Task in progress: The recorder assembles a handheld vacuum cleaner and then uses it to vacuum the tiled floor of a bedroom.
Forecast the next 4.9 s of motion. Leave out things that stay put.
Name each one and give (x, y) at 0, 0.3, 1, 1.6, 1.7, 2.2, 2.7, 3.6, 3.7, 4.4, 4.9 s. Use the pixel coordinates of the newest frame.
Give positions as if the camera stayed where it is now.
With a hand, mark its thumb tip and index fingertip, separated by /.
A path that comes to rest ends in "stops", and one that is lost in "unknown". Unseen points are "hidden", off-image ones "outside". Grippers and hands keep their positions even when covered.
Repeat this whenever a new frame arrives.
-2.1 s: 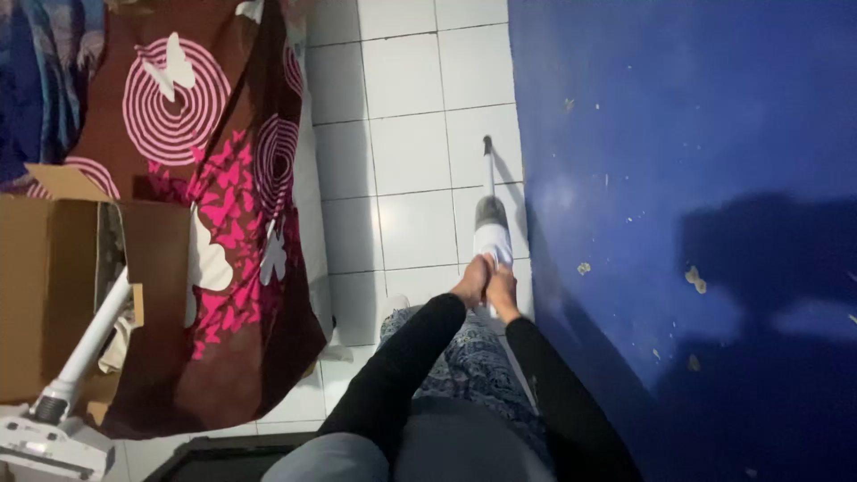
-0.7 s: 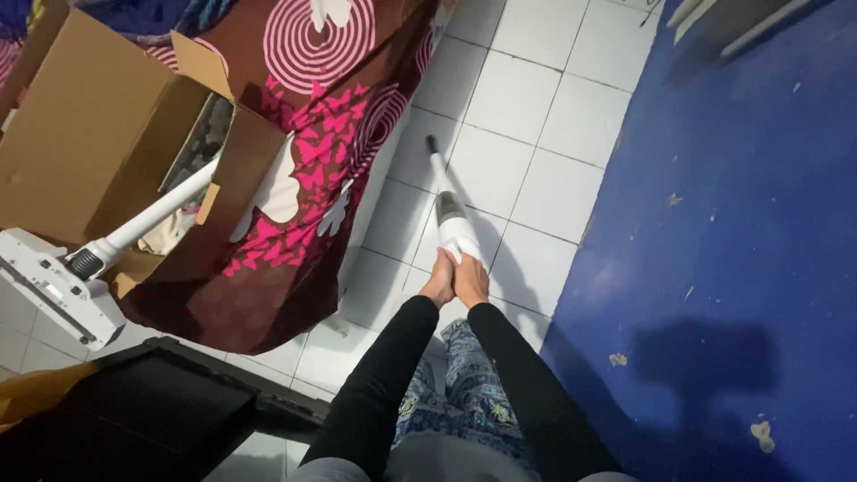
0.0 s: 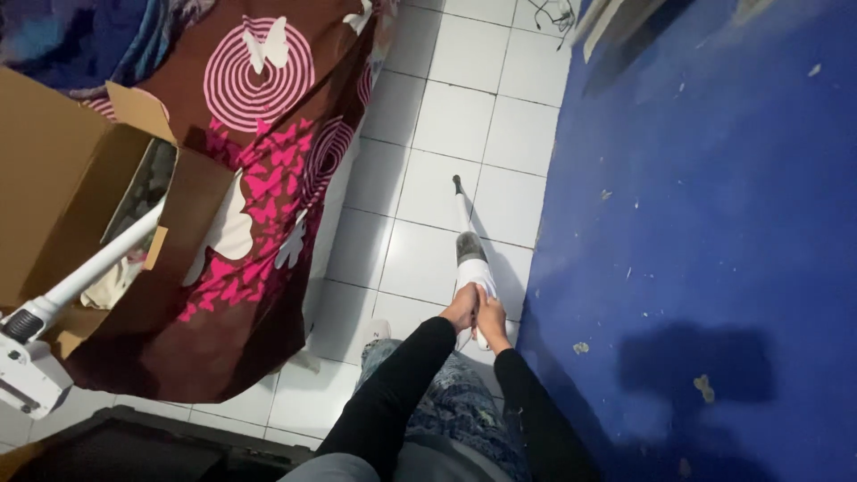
white handheld vacuum cleaner: (471, 261) (441, 236) (378, 145) (388, 59) (390, 47) outside outside outside outside (381, 75) (394, 32)
left hand: (479, 282)/(487, 292) (440, 249)/(453, 259) (383, 173)/(401, 183) (388, 93)/(402, 99) (391, 84)/(403, 94) outside/(409, 5) outside outside/(420, 6) (415, 7)/(418, 15) (381, 88)/(386, 110) (390, 54)/(391, 60)
right hand: (480, 282)/(478, 304) (445, 258)/(444, 280) (380, 156)/(386, 184) (388, 70)/(396, 99) (389, 56)/(396, 85) outside/(408, 4) outside outside/(416, 10) outside/(411, 21) (378, 99)/(383, 122) (392, 50)/(390, 81)

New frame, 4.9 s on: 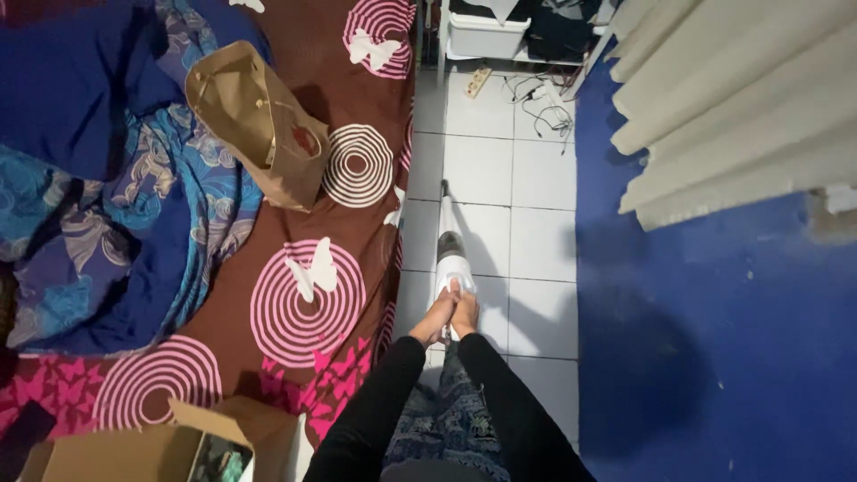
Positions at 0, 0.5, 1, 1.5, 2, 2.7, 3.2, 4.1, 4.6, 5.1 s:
white handheld vacuum cleaner: (451, 258) (460, 164) (469, 98) (472, 99) (483, 149) (511, 88) (528, 49) (538, 17) (560, 5) outside
left hand: (459, 298)/(451, 285) (468, 199)/(457, 198) (478, 124)/(471, 129) (479, 124)/(472, 128) (474, 189)/(475, 195) (519, 119)/(526, 130) (546, 72)/(549, 84) (545, 20)/(556, 36) (581, 15)/(586, 29) (572, 15)/(579, 29)
right hand: (453, 280)/(451, 301) (462, 196)/(466, 214) (475, 114)/(473, 128) (478, 116)/(475, 136) (474, 172)/(476, 192) (514, 106)/(516, 129) (536, 59)/(540, 84) (535, 20)/(541, 43) (572, 6)/(580, 28) outside/(567, 7)

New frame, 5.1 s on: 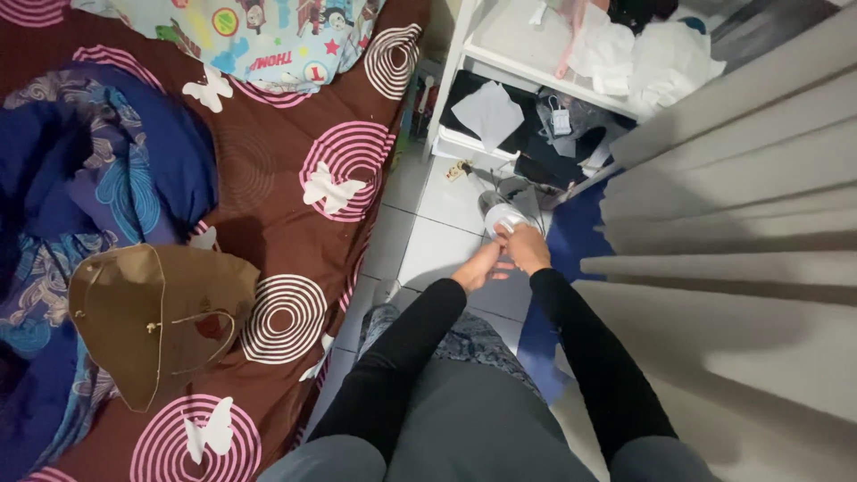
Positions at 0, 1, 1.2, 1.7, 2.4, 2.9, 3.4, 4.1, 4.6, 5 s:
white handheld vacuum cleaner: (498, 213) (495, 172) (494, 178) (503, 202) (503, 202) (503, 185) (499, 191) (508, 206) (498, 199) (502, 183)
beige power strip: (458, 170) (458, 170) (458, 170) (458, 170) (456, 159) stops
left hand: (507, 238)/(515, 245) (507, 193)/(514, 202) (509, 212)/(510, 214) (517, 225)/(521, 223) (516, 221)/(522, 227) (504, 221)/(517, 222) (506, 221)/(516, 227) (520, 229)/(530, 234) (512, 229)/(517, 237) (501, 225)/(505, 226)
right hand: (501, 228)/(501, 234) (510, 152)/(507, 179) (483, 179)/(494, 193) (516, 206)/(515, 230) (507, 207)/(513, 232) (495, 206)/(515, 207) (503, 190)/(503, 214) (527, 213)/(516, 234) (503, 201)/(507, 227) (485, 212)/(505, 210)

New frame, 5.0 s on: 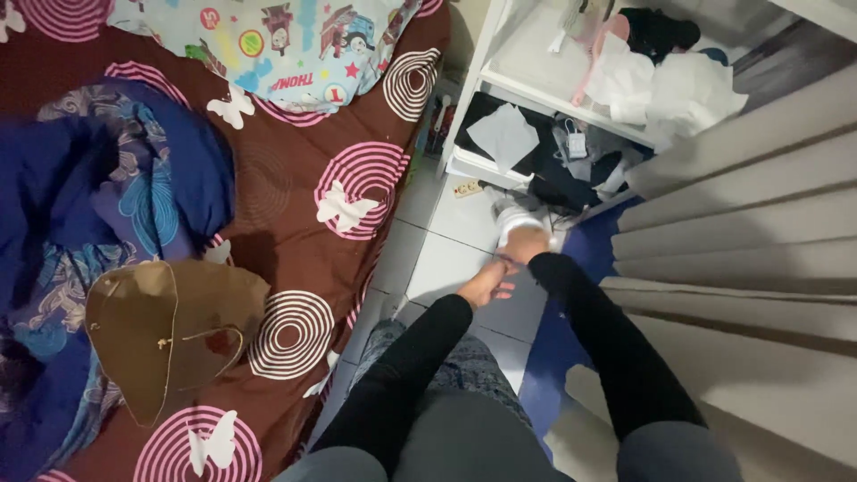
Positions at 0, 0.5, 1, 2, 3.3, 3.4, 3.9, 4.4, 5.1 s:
white handheld vacuum cleaner: (513, 218) (506, 235) (523, 249) (475, 271) (512, 280) (515, 279) (486, 262) (480, 319) (503, 421)
left hand: (511, 263)/(516, 262) (507, 261)/(513, 268) (520, 274)/(527, 273) (487, 299)/(494, 310) (501, 327)/(505, 327) (495, 326)/(500, 319) (476, 312)/(479, 310) (475, 366)/(480, 363) (477, 481)/(486, 463)
right hand: (495, 248)/(515, 245) (498, 246)/(504, 267) (563, 257)/(546, 272) (487, 282)/(485, 305) (513, 296)/(502, 311) (515, 294)/(505, 308) (486, 278)/(472, 287) (478, 339)/(470, 348) (497, 445)/(485, 444)

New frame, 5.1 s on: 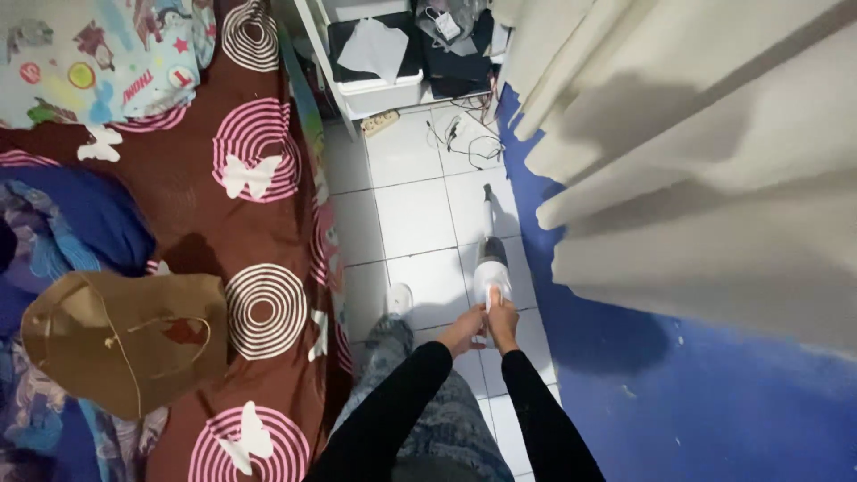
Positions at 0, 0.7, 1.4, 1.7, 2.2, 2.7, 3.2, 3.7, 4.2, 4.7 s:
white handheld vacuum cleaner: (491, 264) (460, 168) (468, 133) (450, 132) (462, 169) (485, 158) (483, 139) (501, 167) (499, 140) (510, 193)
left hand: (489, 321)/(494, 306) (456, 220)/(459, 212) (452, 192)/(454, 189) (444, 183)/(447, 187) (466, 201)/(471, 209) (481, 198)/(480, 197) (475, 173)/(479, 172) (500, 210)/(502, 203) (496, 180)/(491, 182) (514, 233)/(515, 237)
right hand: (495, 285)/(490, 296) (457, 185)/(460, 206) (452, 148)/(457, 166) (440, 148)/(442, 164) (468, 189)/(462, 207) (484, 177)/(477, 197) (483, 159)/(472, 176) (504, 185)/(497, 208) (499, 156)/(497, 181) (515, 215)/(508, 238)

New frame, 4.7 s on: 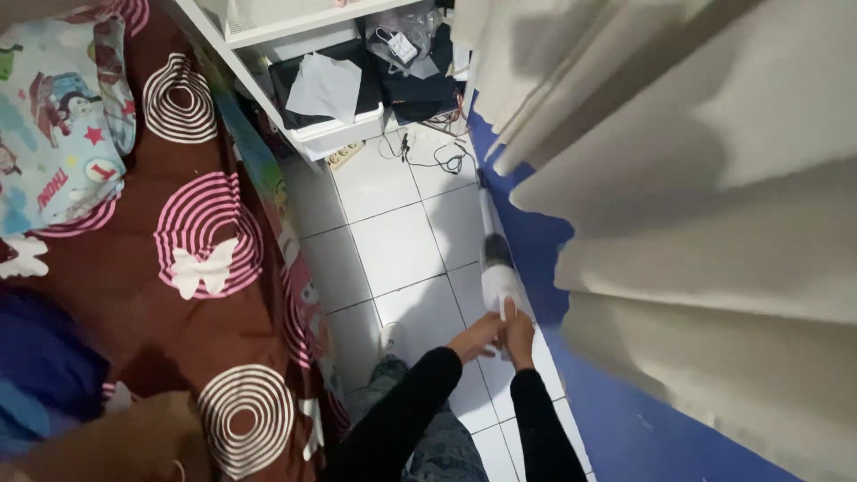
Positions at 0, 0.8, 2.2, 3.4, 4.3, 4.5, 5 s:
white handheld vacuum cleaner: (498, 268) (443, 347) outside outside outside outside outside
left hand: (509, 319)/(509, 316) (460, 370)/(474, 373) outside outside outside outside outside
right hand: (508, 297)/(502, 315) (464, 368)/(457, 375) outside outside outside outside outside

